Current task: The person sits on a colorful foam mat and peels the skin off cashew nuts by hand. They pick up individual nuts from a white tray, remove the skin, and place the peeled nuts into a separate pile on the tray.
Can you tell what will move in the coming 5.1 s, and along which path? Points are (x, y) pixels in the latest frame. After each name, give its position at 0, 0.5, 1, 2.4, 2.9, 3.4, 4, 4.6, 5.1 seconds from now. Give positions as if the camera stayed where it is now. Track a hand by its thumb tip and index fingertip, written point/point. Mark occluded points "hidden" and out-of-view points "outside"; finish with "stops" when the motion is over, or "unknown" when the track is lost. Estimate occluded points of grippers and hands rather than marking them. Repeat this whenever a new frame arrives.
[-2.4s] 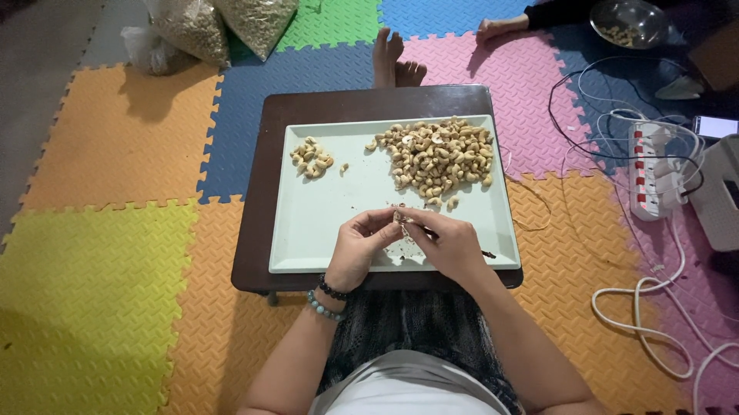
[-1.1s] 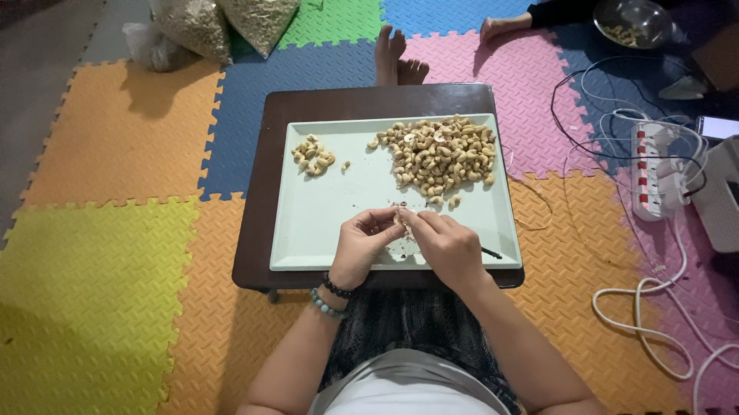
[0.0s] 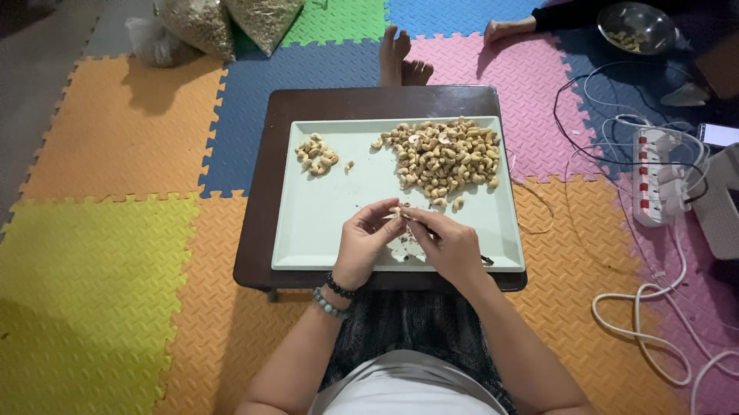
small black-handled knife: (443, 239) (444, 236) (442, 237) (444, 238) (443, 233) (441, 236) (470, 236) (474, 235) (467, 238)
cashew nut: (378, 143) (378, 143) (378, 143) (378, 143) (378, 143) (378, 143) (378, 143) (378, 143) (390, 175)
left hand: (403, 218)/(396, 199) (403, 220)/(398, 202) (404, 223)/(399, 204) (403, 220)/(399, 202) (397, 216)/(401, 204) (397, 217)/(398, 202) (363, 186)/(363, 177) (358, 147)/(359, 140) (388, 182)/(396, 169)
right hand: (410, 220)/(404, 212) (411, 218)/(409, 208) (411, 221)/(404, 211) (408, 223)/(403, 214) (418, 215)/(412, 208) (407, 222)/(402, 213) (436, 215)/(429, 208) (438, 217)/(434, 212) (430, 227)/(422, 212)

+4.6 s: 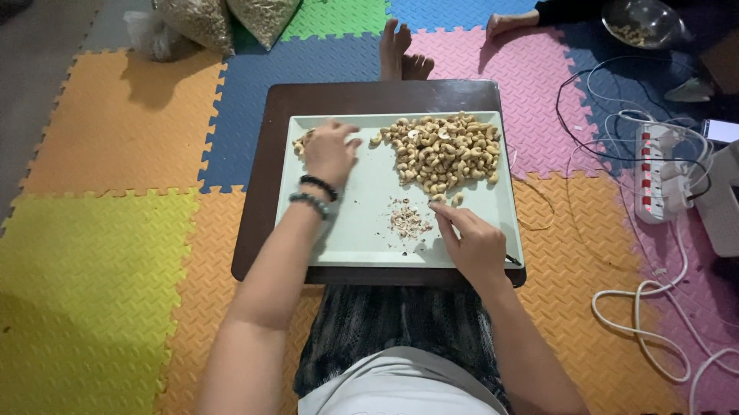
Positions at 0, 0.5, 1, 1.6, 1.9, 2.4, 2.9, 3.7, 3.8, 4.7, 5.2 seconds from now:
small black-handled knife: (473, 233) (466, 235) (443, 231) (443, 233) (443, 233) (450, 236) (447, 235) (444, 230) (444, 231) (453, 232) (444, 233)
cashew nut: (376, 138) (389, 171) (403, 207) (403, 210) (403, 211) (405, 213) (405, 211) stops
left hand: (358, 142)/(358, 135) (387, 178)/(395, 164) (406, 215)/(403, 196) (406, 215)/(404, 202) (405, 215)/(405, 202) (411, 218)/(409, 205) (410, 217)/(405, 203) (402, 210)/(403, 195) (404, 211)/(402, 196) (408, 214)/(402, 204) (402, 211)/(405, 201)
right hand: (438, 214)/(433, 208) (429, 224)/(421, 209) (411, 217)/(408, 202) (411, 218)/(407, 200) (411, 217)/(407, 201) stops

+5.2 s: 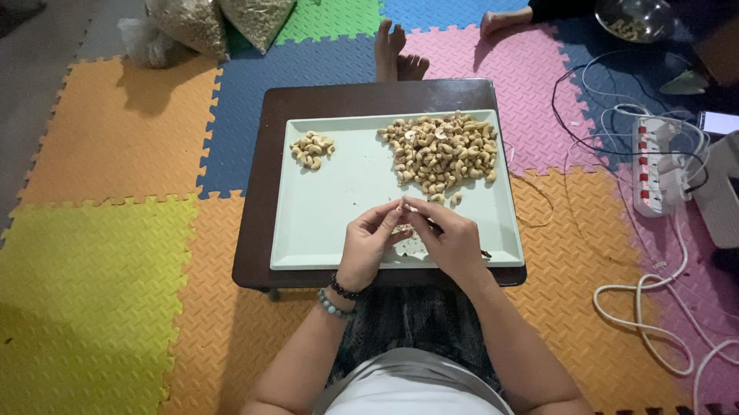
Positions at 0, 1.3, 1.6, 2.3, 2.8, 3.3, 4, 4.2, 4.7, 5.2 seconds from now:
cashew nut: (403, 205) (399, 209) (398, 206) (399, 207) (400, 208) (403, 211) (402, 211) (401, 212) (395, 207) (385, 207)
left hand: (399, 210)/(403, 200) (401, 213)/(401, 201) (400, 212)/(401, 200) (401, 215)/(401, 202) (402, 215)/(401, 201) (405, 216)/(405, 206) (402, 215)/(402, 203) (402, 216)/(402, 205) (393, 214)/(392, 199) (379, 208)/(383, 203)
right hand: (410, 211)/(407, 198) (411, 213)/(402, 206) (410, 213)/(404, 205) (406, 214)/(402, 203) (415, 215)/(412, 203) (411, 214)/(403, 207) (409, 214)/(406, 205) (411, 213)/(404, 206) (410, 213)/(403, 203) (397, 215)/(392, 204)

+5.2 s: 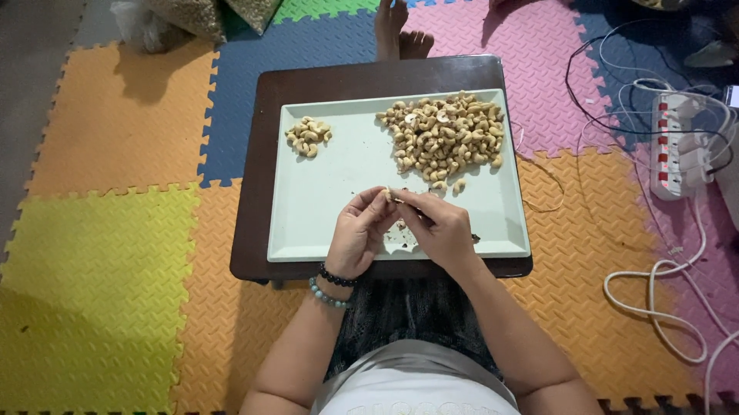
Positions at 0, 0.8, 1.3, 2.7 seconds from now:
left hand: (380, 195)/(384, 191) (401, 202)/(394, 196) (405, 206)/(393, 199) (399, 198)/(400, 186)

